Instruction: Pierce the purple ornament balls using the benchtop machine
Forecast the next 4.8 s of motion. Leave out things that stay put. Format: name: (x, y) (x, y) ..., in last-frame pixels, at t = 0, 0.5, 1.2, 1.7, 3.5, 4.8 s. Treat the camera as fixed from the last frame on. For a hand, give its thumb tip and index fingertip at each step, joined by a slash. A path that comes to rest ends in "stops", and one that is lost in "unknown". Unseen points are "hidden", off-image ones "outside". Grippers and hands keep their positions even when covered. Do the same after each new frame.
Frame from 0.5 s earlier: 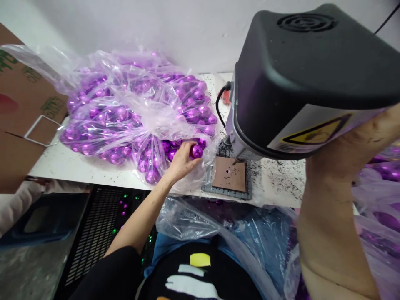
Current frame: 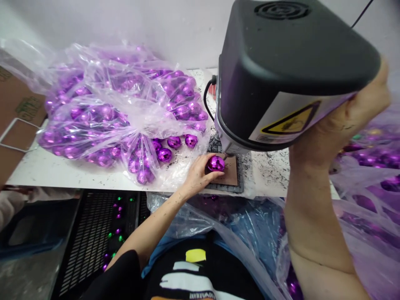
red-handled drill press lever: hidden hidden (300, 174) (288, 177) hidden hidden
purple ornament ball: (191, 141) (191, 141) (191, 141) (191, 141) (195, 160) (222, 162)
left hand: (224, 172)/(218, 156) (229, 174)/(223, 157) (228, 173)/(222, 157) (229, 173)/(223, 157) (199, 165)/(194, 149) (228, 168)/(223, 157)
right hand: (362, 61)/(313, 90) (358, 59)/(318, 93) (283, 166)/(285, 161) (279, 172)/(277, 167) unknown

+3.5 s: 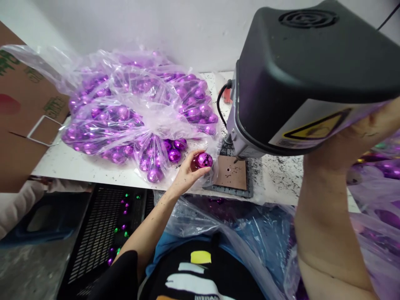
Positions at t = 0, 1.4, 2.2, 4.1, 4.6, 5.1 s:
purple ornament ball: (204, 161) (231, 165) (231, 168) (232, 177) hidden hidden
purple ornament ball: (180, 145) (180, 145) (180, 145) (180, 145) (182, 145) (223, 167)
left hand: (209, 166)/(203, 150) (236, 171)/(232, 159) (236, 173)/(233, 161) (237, 185)/(236, 170) (187, 150)/(186, 143) (229, 174)/(223, 159)

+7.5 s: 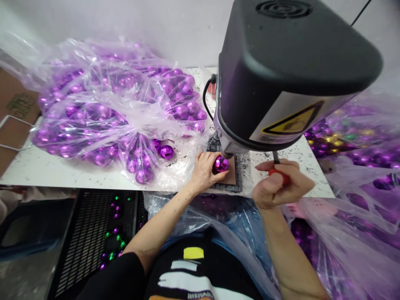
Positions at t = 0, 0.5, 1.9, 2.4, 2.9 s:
red-handled drill press lever: (279, 175) hidden hidden hidden (365, 92)
purple ornament ball: (221, 164) (220, 198) hidden hidden hidden
purple ornament ball: (166, 152) (166, 152) (214, 159) (221, 165) (222, 164)
left hand: (226, 172)/(222, 159) (229, 205)/(227, 181) (218, 163)/(210, 152) (223, 171)/(220, 157) (226, 168)/(223, 158)
right hand: (269, 172)/(269, 168) (374, 92)/(318, 91) unknown

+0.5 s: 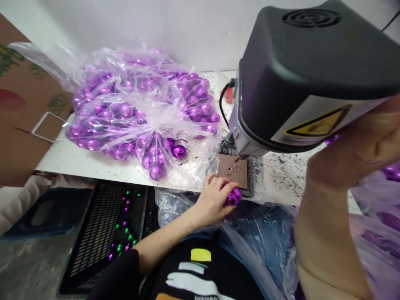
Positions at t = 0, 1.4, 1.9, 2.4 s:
purple ornament ball: (179, 152) (226, 160) (232, 166) (234, 166)
left hand: (239, 208)/(238, 183) (230, 165)/(222, 153) (234, 173)/(232, 159) (237, 170)/(234, 160)

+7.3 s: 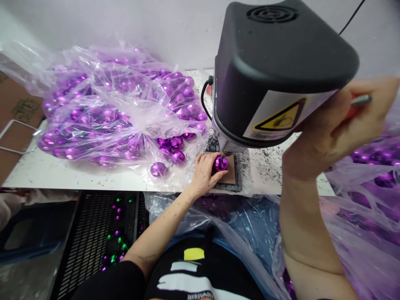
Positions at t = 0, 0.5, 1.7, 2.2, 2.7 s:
red-handled drill press lever: (354, 107) (296, 170) (361, 102) hidden hidden
purple ornament ball: (221, 164) (222, 163) (218, 174) hidden hidden
purple ornament ball: (177, 157) (177, 157) (177, 157) (178, 157) (193, 159)
left hand: (228, 171)/(222, 156) (228, 171)/(222, 157) (225, 183)/(221, 165) (185, 160)/(182, 151) (191, 157)/(194, 150)
right hand: (349, 91)/(318, 108) (286, 162)/(281, 161) (363, 100)/(313, 102) (353, 88)/(313, 92) (366, 79)/(310, 97)

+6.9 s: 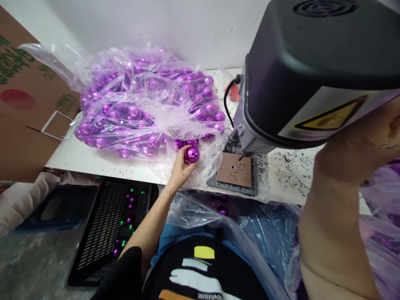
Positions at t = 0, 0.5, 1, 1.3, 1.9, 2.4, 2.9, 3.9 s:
red-handled drill press lever: hidden hidden outside outside (328, 177) (314, 179) (371, 145) hidden
purple ornament ball: (193, 155) (227, 166) (236, 164) (236, 164) (236, 165) (236, 164) (236, 166) hidden
left hand: (197, 161)/(190, 147) (236, 174)/(227, 156) (244, 171)/(237, 156) (243, 172)/(236, 157) (244, 172)/(237, 157) (243, 172)/(237, 157) (243, 172)/(237, 157) (201, 146)/(196, 139)
right hand: outside/(365, 81) outside/(369, 94) outside/(379, 89) outside/(365, 102) (320, 171)/(309, 165) (305, 175)/(300, 168) outside/(348, 128) outside/(356, 99)

